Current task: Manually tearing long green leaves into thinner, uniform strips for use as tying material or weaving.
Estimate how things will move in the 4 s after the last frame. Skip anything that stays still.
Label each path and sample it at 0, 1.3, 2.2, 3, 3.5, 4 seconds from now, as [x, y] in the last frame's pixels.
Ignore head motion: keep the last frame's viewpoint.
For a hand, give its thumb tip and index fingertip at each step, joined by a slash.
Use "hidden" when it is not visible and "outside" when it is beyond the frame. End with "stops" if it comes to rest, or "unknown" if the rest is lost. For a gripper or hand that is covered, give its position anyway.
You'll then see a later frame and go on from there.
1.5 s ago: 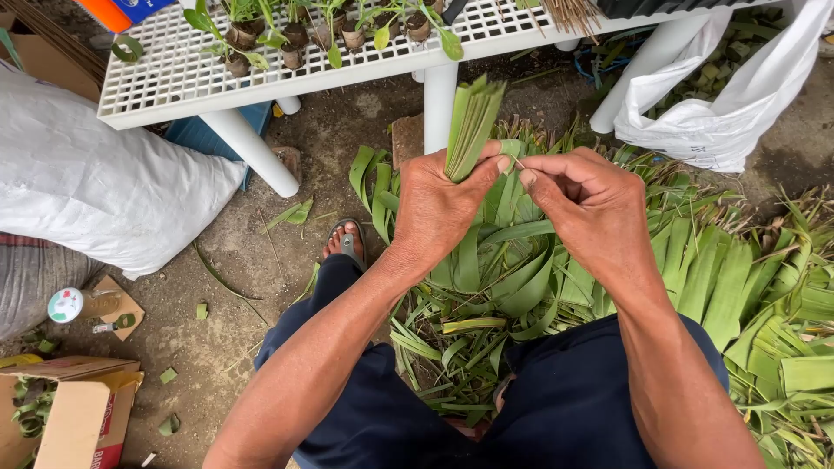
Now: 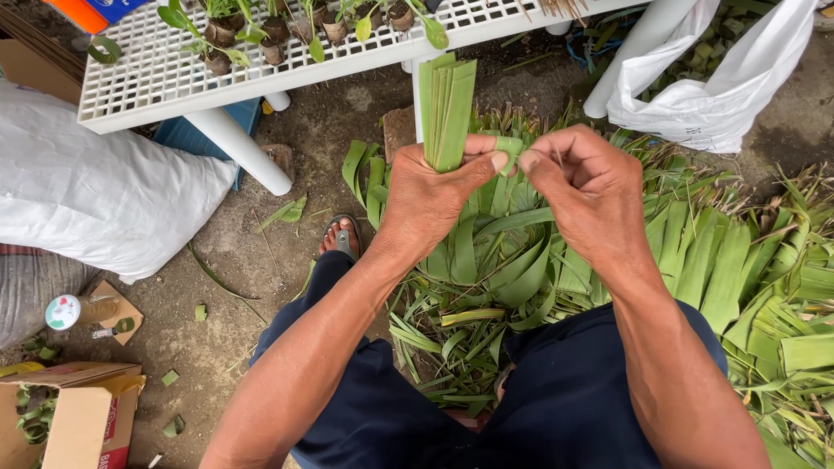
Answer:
bundle of green leaf strips: [446, 115] [501, 147] [459, 119] [517, 122] [400, 83] hidden
green leaf strip for a ring: [508, 152] hidden [513, 174] [490, 120] [474, 80] hidden
thin brown stick: [558, 158] hidden hidden hidden [602, 112] hidden
left hand: [506, 161]/[505, 142] [498, 158]/[512, 149] [498, 183]/[513, 175] [490, 156]/[510, 148] [477, 101]/[477, 84] unknown
right hand: [526, 156]/[529, 160] [528, 164]/[518, 157] [529, 177]/[525, 172] [518, 153]/[515, 147] [629, 100]/[615, 98] [574, 127]/[575, 129]

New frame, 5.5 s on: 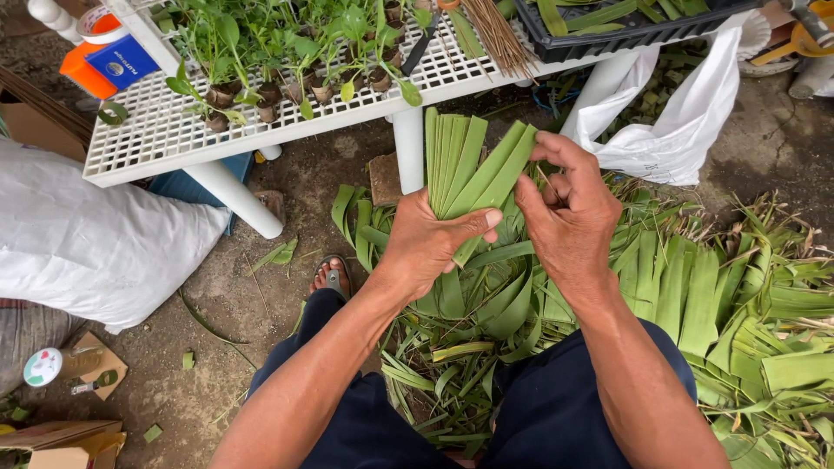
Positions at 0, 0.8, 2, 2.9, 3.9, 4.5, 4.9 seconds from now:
bundle of green leaf strips: [456, 167] [464, 179] [410, 160] [432, 165] [412, 160] [439, 172] [451, 179]
green leaf strip for a ring: [502, 182] [516, 210] [469, 204] [483, 203] [460, 179] [475, 176] [480, 186]
thin brown stick: hidden [567, 171] hidden [523, 198] [476, 196] hidden hidden
left hand: [500, 215]/[491, 204] [494, 235]/[494, 220] [451, 192]/[452, 168] [478, 213]/[472, 205] [460, 190]/[450, 172] [469, 189]/[466, 181] [466, 196]/[469, 200]
right hand: [526, 175]/[547, 139] [550, 164]/[549, 147] [486, 201]/[489, 185] [489, 198]/[494, 192] [484, 205]/[488, 185] [482, 201]/[471, 193] [483, 204]/[474, 198]

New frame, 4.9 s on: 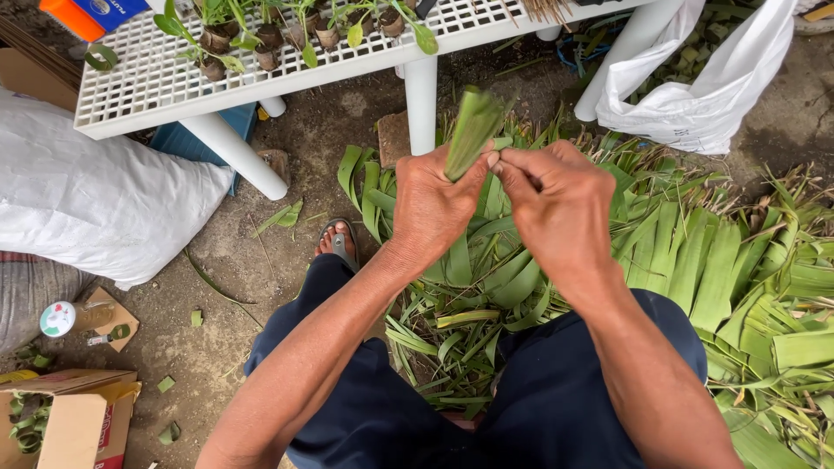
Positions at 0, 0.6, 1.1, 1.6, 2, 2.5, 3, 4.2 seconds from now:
bundle of green leaf strips: [470, 134] [433, 110] [451, 115] [453, 116] [453, 105] [467, 111] [504, 120] hidden
green leaf strip for a ring: [502, 143] [502, 144] [502, 159] [501, 166] [508, 151] [512, 164] [506, 145] hidden
left hand: [486, 154]/[489, 159] [493, 153]/[492, 138] [480, 171]/[490, 161] [488, 174]/[445, 202] [489, 159]/[495, 143] [498, 171]/[502, 153] [492, 160]/[503, 154] outside
right hand: [504, 163]/[495, 156] [521, 162]/[523, 151] [517, 164]/[517, 159] [510, 171]/[513, 165] [519, 159]/[521, 149] [520, 171]/[525, 163] [511, 155]/[505, 155] [587, 97]/[580, 94]

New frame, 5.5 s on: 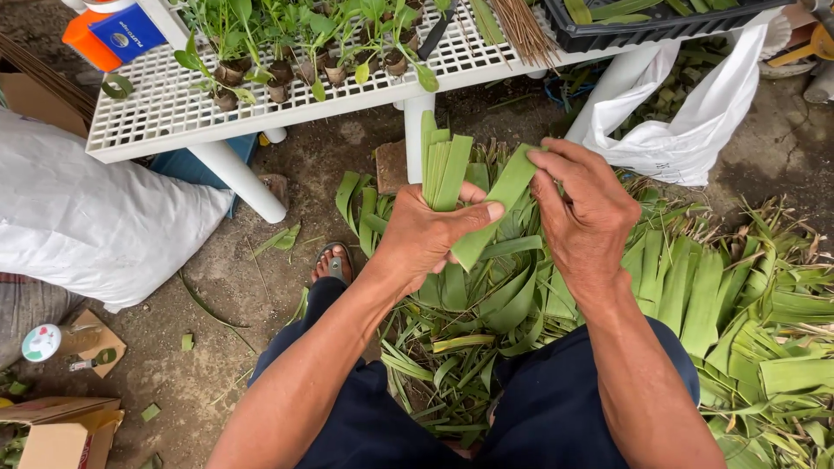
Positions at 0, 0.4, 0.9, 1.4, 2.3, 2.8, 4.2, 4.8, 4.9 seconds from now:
bundle of green leaf strips: [443, 167] [417, 154] [450, 173] [443, 162] [437, 159] [427, 155] [456, 171] [439, 161] [440, 162]
green leaf strip for a ring: [496, 205] [496, 186] [494, 199] [496, 203] [499, 195] [490, 188] [513, 191] [489, 206] [488, 206]
left hand: [495, 211]/[488, 205] [470, 182]/[471, 168] [466, 203]/[469, 212] [498, 201]/[491, 187] [489, 206]/[483, 200] [483, 198]/[476, 193] [503, 210]/[501, 209] [491, 193]/[490, 182] [488, 193]/[486, 186]
right hand: [541, 173]/[535, 158] [517, 182]/[517, 168] [500, 199]/[508, 177] [510, 196]/[504, 185] [512, 192]/[514, 184] [519, 183]/[531, 155] [523, 172]/[530, 156] [504, 204]/[502, 194] [499, 205]/[497, 195]

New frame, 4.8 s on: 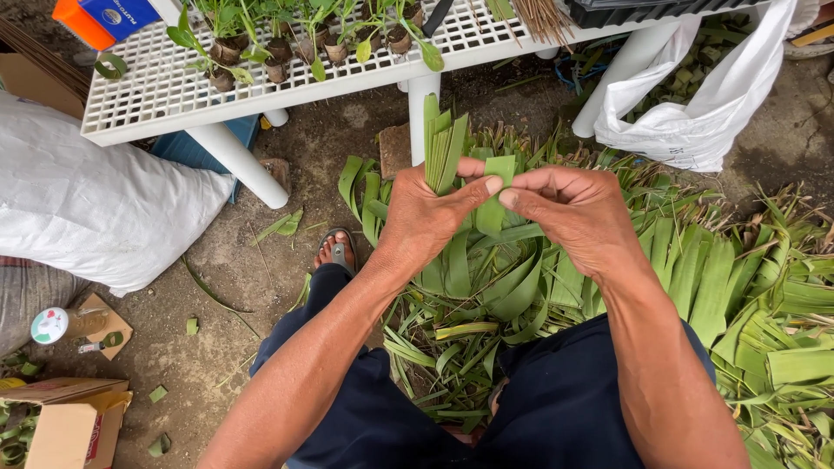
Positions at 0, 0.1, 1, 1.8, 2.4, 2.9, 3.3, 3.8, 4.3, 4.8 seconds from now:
bundle of green leaf strips: [443, 147] [444, 148] [458, 157] [456, 158] [350, 123] [399, 130] [467, 166] [437, 153] [445, 156] [463, 162]
green leaf strip for a ring: [495, 194] [494, 195] [495, 208] [489, 221] [426, 168] [452, 204] [519, 223] [505, 198] [500, 196] [507, 198]
left hand: [497, 181]/[496, 169] [493, 181]/[492, 174] [507, 193]/[503, 192] [501, 195]/[496, 193] [411, 129]/[410, 130] [460, 161]/[445, 146] [518, 228]/[510, 200] [486, 183]/[489, 165] [483, 181]/[494, 173] [501, 214]/[495, 203]
right hand: [511, 192]/[509, 182] [505, 194]/[504, 183] [518, 178]/[517, 176] [520, 178]/[521, 174] [606, 242]/[601, 251] [509, 202]/[504, 165] [550, 167]/[536, 158] [517, 193]/[513, 182] [505, 194]/[515, 181] [519, 189]/[516, 183]

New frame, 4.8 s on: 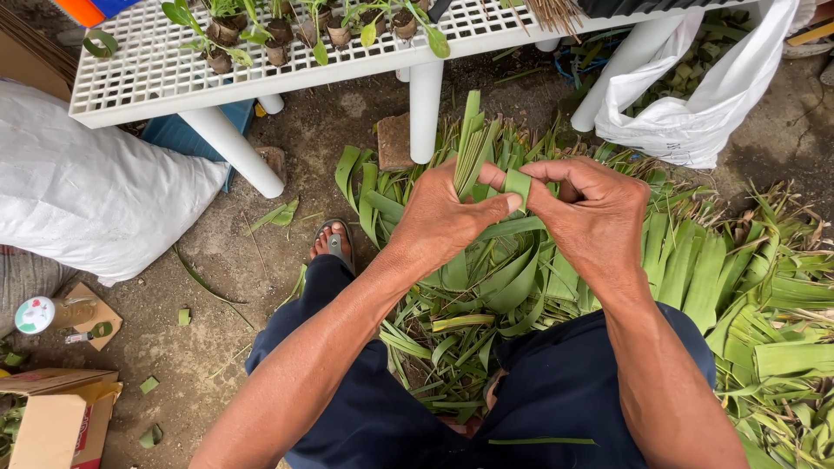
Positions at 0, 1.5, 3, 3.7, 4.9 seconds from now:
bundle of green leaf strips: [473, 150] [400, 129] [458, 138] [446, 128] [460, 150]
green leaf strip for a ring: [517, 188] [472, 164] [509, 139] [514, 144] [514, 193]
left hand: [511, 204]/[505, 193] [470, 174]/[465, 150] [508, 155]/[502, 134] [505, 158]/[506, 142] [503, 200]/[502, 190]
right hand: [530, 179]/[527, 173] [533, 181]/[520, 168] [533, 173]/[525, 150] [534, 165]/[530, 155] [536, 204]/[521, 190]

